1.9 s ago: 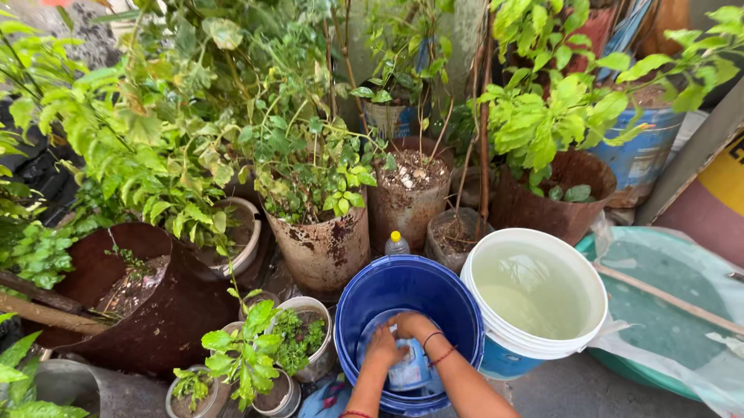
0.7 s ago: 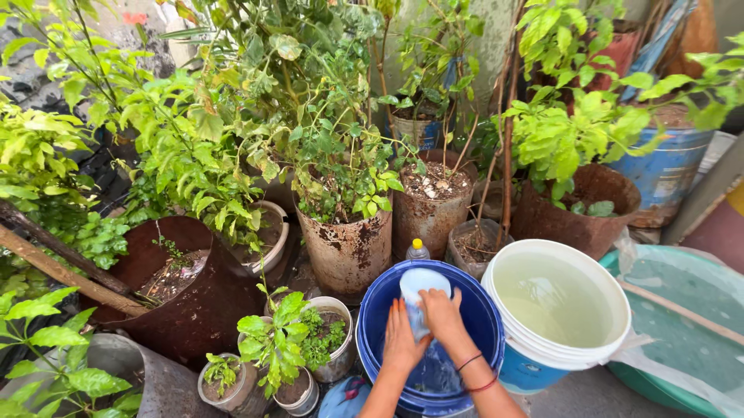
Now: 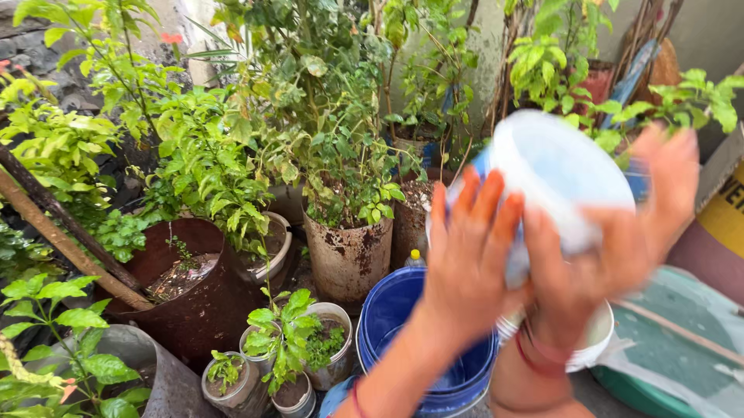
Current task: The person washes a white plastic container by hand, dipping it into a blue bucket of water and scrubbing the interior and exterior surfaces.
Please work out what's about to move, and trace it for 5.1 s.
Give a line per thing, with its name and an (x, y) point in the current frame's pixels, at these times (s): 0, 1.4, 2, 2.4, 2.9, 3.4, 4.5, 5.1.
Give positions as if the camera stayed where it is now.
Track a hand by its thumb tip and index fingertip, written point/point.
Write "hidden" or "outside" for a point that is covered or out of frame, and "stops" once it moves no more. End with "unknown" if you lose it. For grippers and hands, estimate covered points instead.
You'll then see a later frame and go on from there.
white plastic container with purple-blue label: (541, 195) (426, 368) (418, 318) (409, 272) (337, 250) (297, 311) (399, 303) (425, 372)
left hand: (520, 242)/(486, 187) (424, 374)/(405, 336) (423, 350)/(407, 309) (426, 304)/(385, 264) (361, 300)/(305, 276) (312, 321)/(265, 298) (400, 299)/(372, 273) (419, 379)/(405, 347)
right hand: (490, 192)/(529, 187) (403, 344)/(398, 339) (414, 315)/(414, 316) (397, 278)/(406, 270) (330, 281)/(348, 270) (286, 320)/(297, 304) (384, 291)/(392, 282) (404, 356)/(407, 352)

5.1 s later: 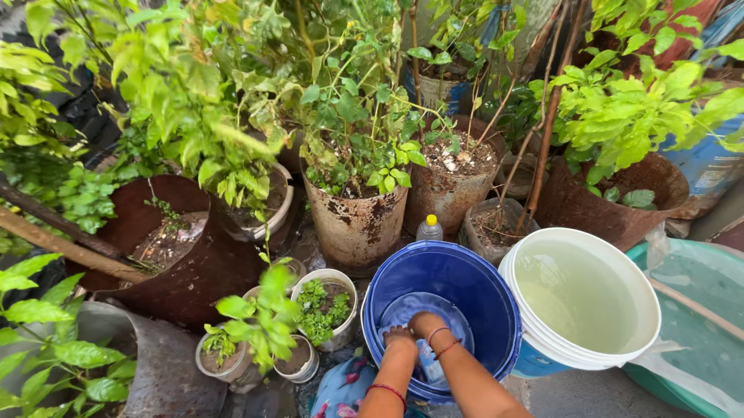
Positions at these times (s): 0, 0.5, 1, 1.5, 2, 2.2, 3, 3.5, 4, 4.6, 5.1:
white plastic container with purple-blue label: (428, 358) (416, 332) (415, 276) (241, 265) (354, 285) (415, 298) (424, 357) (427, 300) (370, 303) (152, 324) (69, 345)
left hand: (421, 367)/(408, 327) (415, 348)/(406, 304) (423, 318)/(389, 264) (254, 262)/(197, 214) (360, 301)/(330, 264) (415, 319)/(395, 279) (421, 372)/(411, 349) (422, 337)/(409, 295) (377, 316)/(336, 293) (210, 336)/(157, 297) (127, 355)/(91, 311)
right hand: (406, 338)/(409, 332) (409, 316)/(408, 307) (405, 280)/(411, 267) (202, 237)/(227, 217) (345, 283)/(354, 272) (406, 289)/(407, 282) (404, 337)/(406, 335) (424, 303)/(417, 293) (355, 307)/(353, 283) (269, 283)/(266, 259) (228, 286)/(224, 276)

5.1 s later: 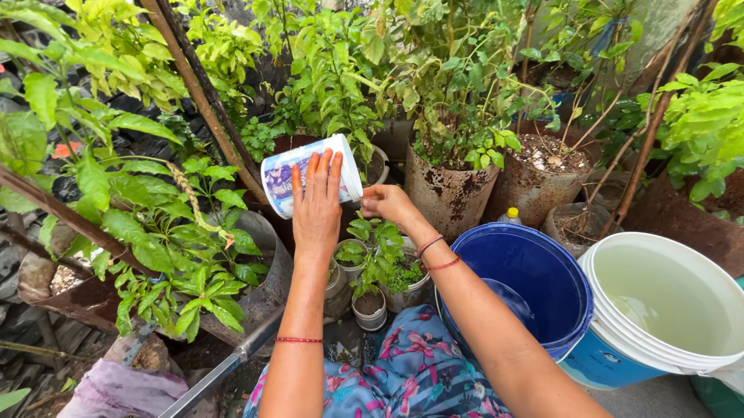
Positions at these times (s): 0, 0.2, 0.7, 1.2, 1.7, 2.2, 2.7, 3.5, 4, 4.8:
white plastic container with purple-blue label: (310, 176) (309, 173) (343, 155) (344, 152) (311, 159) (299, 159) (317, 155) (333, 152) (322, 157) (317, 156)
left hand: (328, 200)/(333, 153) (329, 189)/(335, 149) (362, 179)/(375, 135) (362, 179)/(376, 131) (335, 185)/(342, 135) (324, 183)/(331, 136) (335, 180)/(351, 132) (352, 181)/(367, 131) (344, 186)/(357, 136) (341, 185)/(353, 134)
right hand: (364, 202)/(360, 196) (360, 199)/(356, 196) (387, 184)/(380, 180) (389, 183)/(380, 175) (360, 181)/(351, 176) (354, 180)/(344, 175) (368, 179)/(359, 172) (378, 181)/(369, 173) (370, 185)/(363, 180) (368, 184)/(363, 182)

